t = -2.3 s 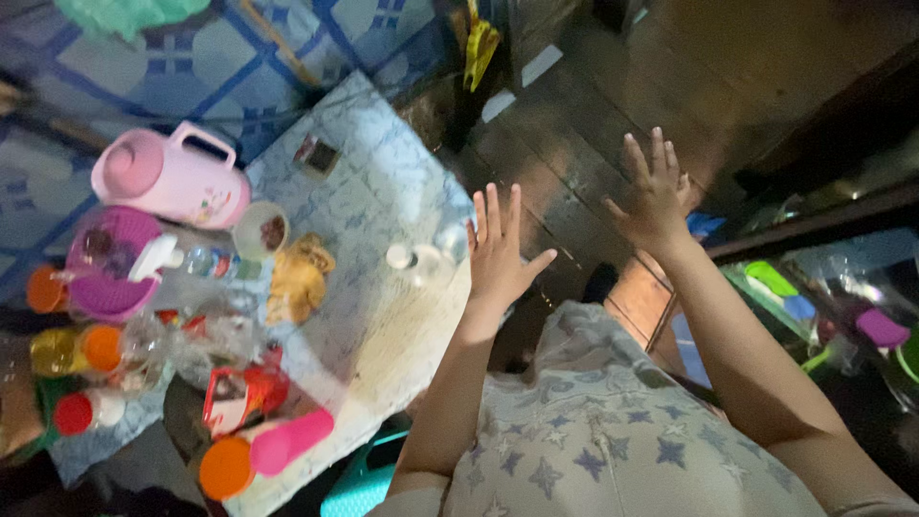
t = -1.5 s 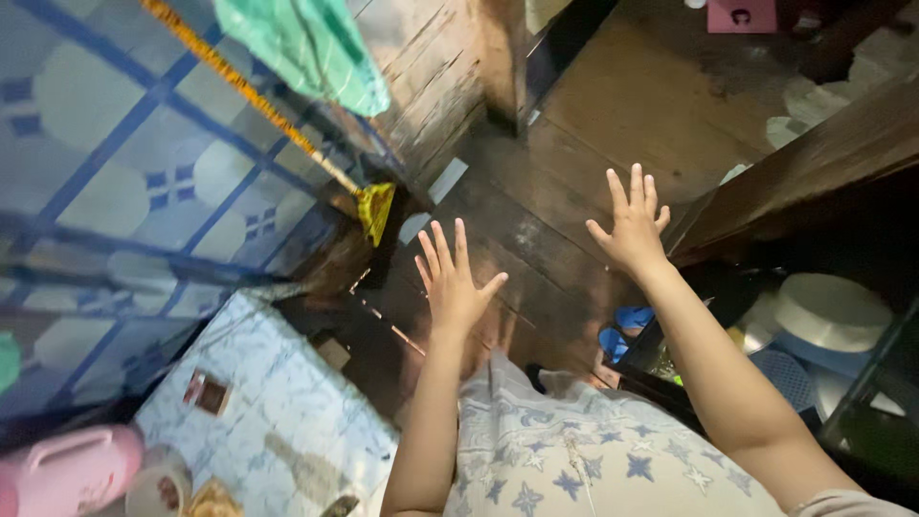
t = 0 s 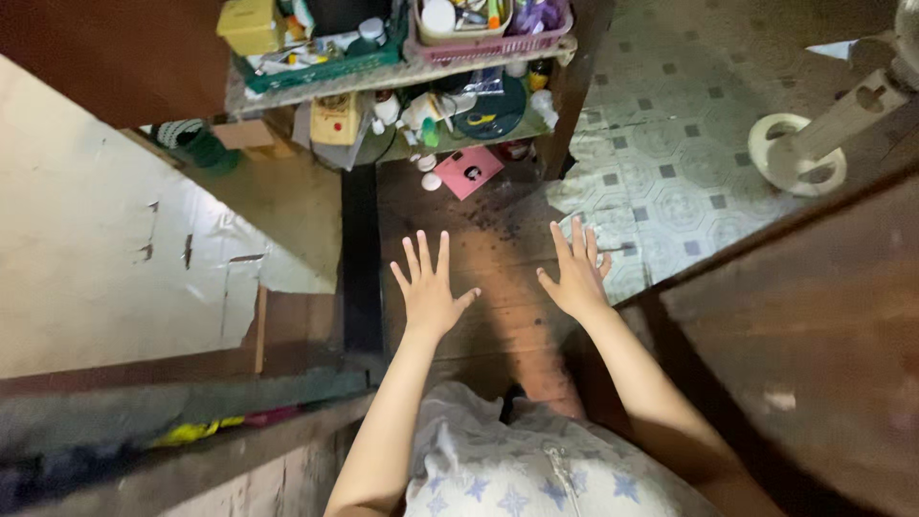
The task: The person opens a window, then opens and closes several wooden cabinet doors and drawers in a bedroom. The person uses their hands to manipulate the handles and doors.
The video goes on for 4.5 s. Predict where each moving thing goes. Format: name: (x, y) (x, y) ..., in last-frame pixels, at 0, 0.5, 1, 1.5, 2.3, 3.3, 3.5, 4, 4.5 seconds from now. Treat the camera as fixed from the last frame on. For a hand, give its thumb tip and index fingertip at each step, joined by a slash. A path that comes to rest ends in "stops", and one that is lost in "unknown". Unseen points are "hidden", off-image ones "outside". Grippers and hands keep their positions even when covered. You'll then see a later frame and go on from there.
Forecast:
left hand: (477, 295)/(442, 233) (535, 170)/(521, 105) (622, 102)/(637, 35) (755, 37)/outside outside outside outside outside outside
right hand: (540, 275)/(555, 224) (589, 175)/(612, 133) (663, 121)/(704, 89) (796, 58)/(845, 24) outside outside outside outside outside

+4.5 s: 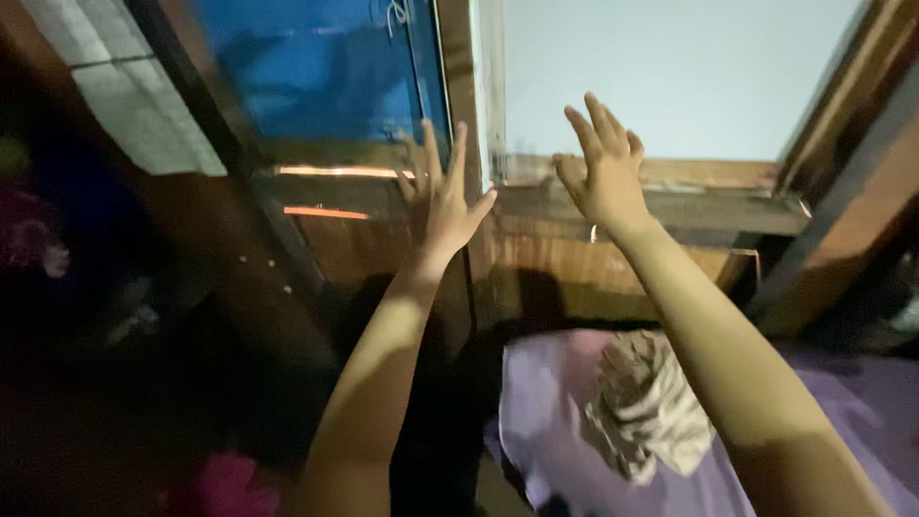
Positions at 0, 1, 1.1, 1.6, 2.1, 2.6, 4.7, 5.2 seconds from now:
white wood-framed window shutter: (675, 79) (675, 79) (675, 79) (678, 30) (716, 27) (767, 43) (641, 69) (641, 69)
left hand: (497, 192)/(461, 122) (511, 16)/outside (512, 13)/outside (509, 12)/outside (512, 16)/outside (511, 11)/(517, 2) unknown
right hand: (560, 162)/(572, 112) outside outside outside outside (644, 36)/outside (429, 70)/(427, 13) (436, 64)/(429, 11)

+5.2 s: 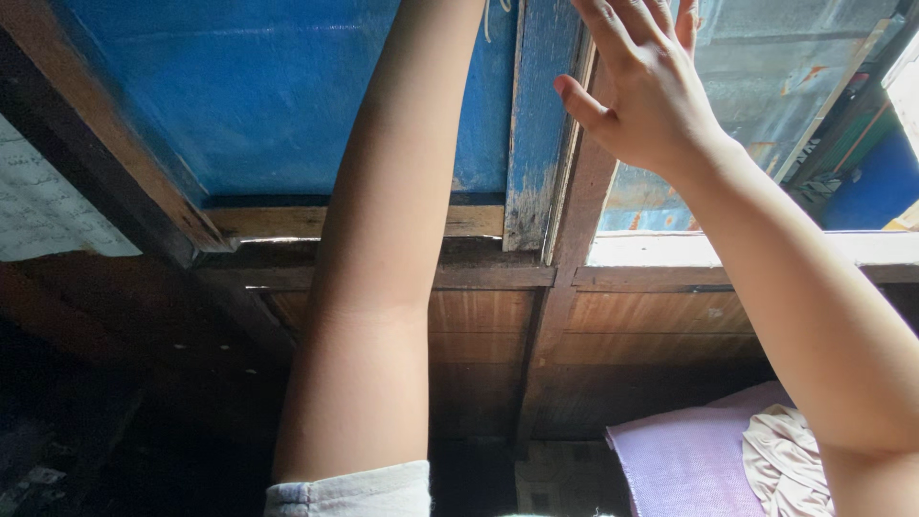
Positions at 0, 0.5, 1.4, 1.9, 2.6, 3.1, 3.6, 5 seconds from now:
blue wood-framed window shutter: (280, 86) (298, 81) (298, 69) (258, 87) (198, 121) (166, 161) (166, 161) hidden
right hand: (564, 85)/outside (491, 140)/(520, 48) (457, 145)/(494, 61) (426, 190)/(438, 123) (367, 258)/(386, 213) (368, 261)/(388, 218) (384, 275)/(384, 242) outside

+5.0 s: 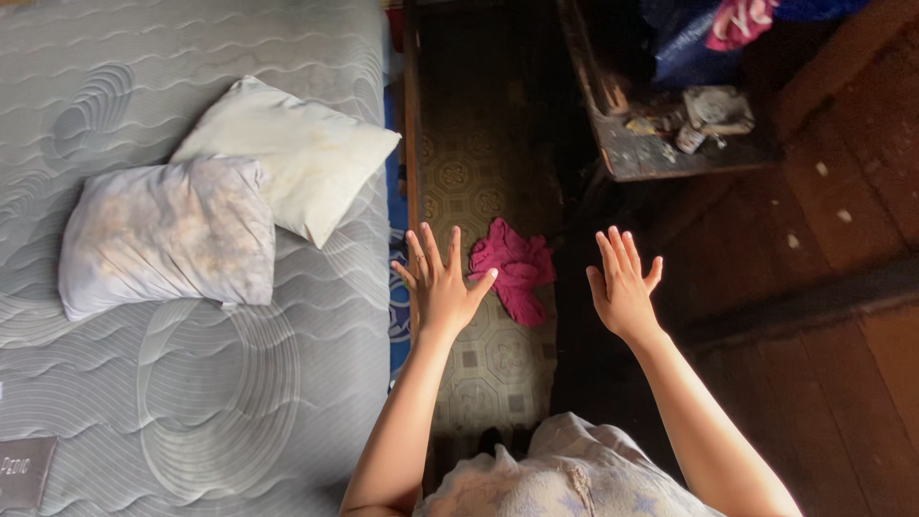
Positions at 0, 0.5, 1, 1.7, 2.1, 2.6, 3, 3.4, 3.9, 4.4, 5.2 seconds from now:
left hand: (494, 272)/(452, 227) (465, 161)/(429, 124) (459, 53)/(427, 24) outside outside outside outside outside outside outside outside
right hand: (592, 271)/(602, 233) (542, 156)/(554, 122) (519, 55)/(527, 23) outside outside outside outside outside outside outside outside

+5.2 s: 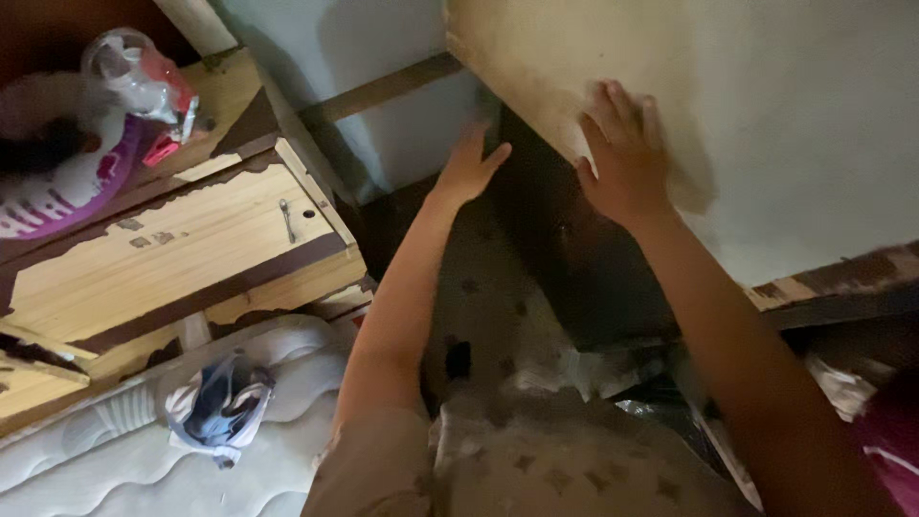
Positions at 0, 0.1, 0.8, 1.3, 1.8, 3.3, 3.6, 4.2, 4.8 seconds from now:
large beige plywood cabinet door: (711, 122) (709, 126) (725, 154) stops
dark brown cabinet door with knob: (610, 280) (610, 280) (599, 271) (601, 281) (597, 285) (583, 353) stops
dark brown cabinet door: (531, 187) (531, 187) (531, 187) (531, 187) (531, 187) (546, 138) (550, 134) (549, 135) (514, 124)
left hand: (506, 149)/(484, 124) (509, 163)/(487, 138) (548, 240)/(543, 234) (568, 237)/(567, 232) (565, 246)/(560, 247) (548, 202)/(541, 177) (602, 185)/(561, 139) (610, 172)/(565, 126) (535, 188)/(512, 135)
right hand: (580, 164)/(582, 121) (586, 163)/(588, 123) (604, 176)/(610, 135) (605, 182)/(608, 139) (604, 186)/(606, 142) (625, 182)/(612, 147) (625, 185)/(616, 150) (618, 189)/(615, 151) (610, 184)/(609, 147)

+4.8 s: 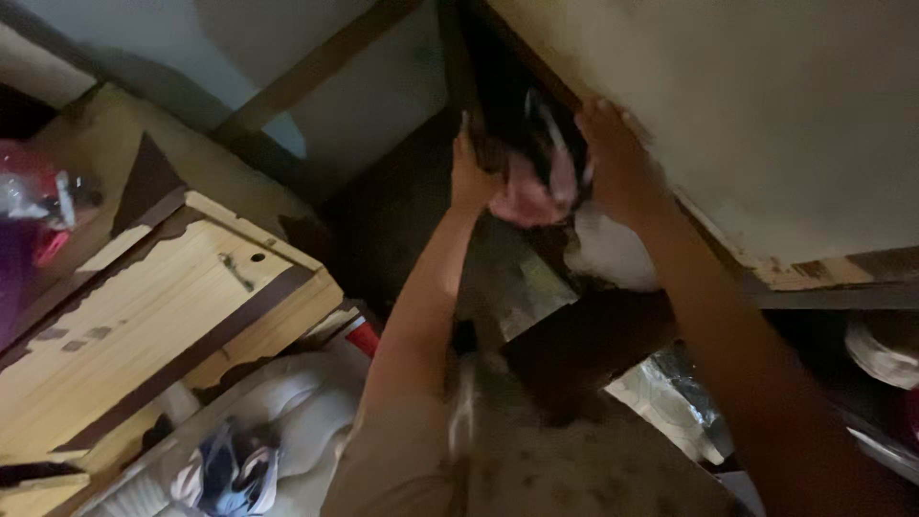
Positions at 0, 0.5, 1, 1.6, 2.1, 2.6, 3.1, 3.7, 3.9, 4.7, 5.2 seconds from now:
dark brown cabinet door: (462, 93) (425, 117) (438, 119) (431, 118) (412, 155) (407, 112) (407, 112) (407, 112) (407, 112) hidden hidden
left hand: (502, 168)/(463, 112) (431, 169)/(414, 133) (449, 174)/(431, 130) (430, 167)/(406, 137) (396, 183)/(349, 155) (401, 257)/(343, 238) (358, 370)/(283, 372) outside outside outside outside
right hand: (590, 156)/(581, 112) (583, 161)/(580, 112) (587, 159)/(580, 111) (577, 160)/(568, 116) (558, 175)/(582, 132) (568, 157)/(567, 117) (453, 246)/(461, 197) outside/(326, 492) outside outside outside

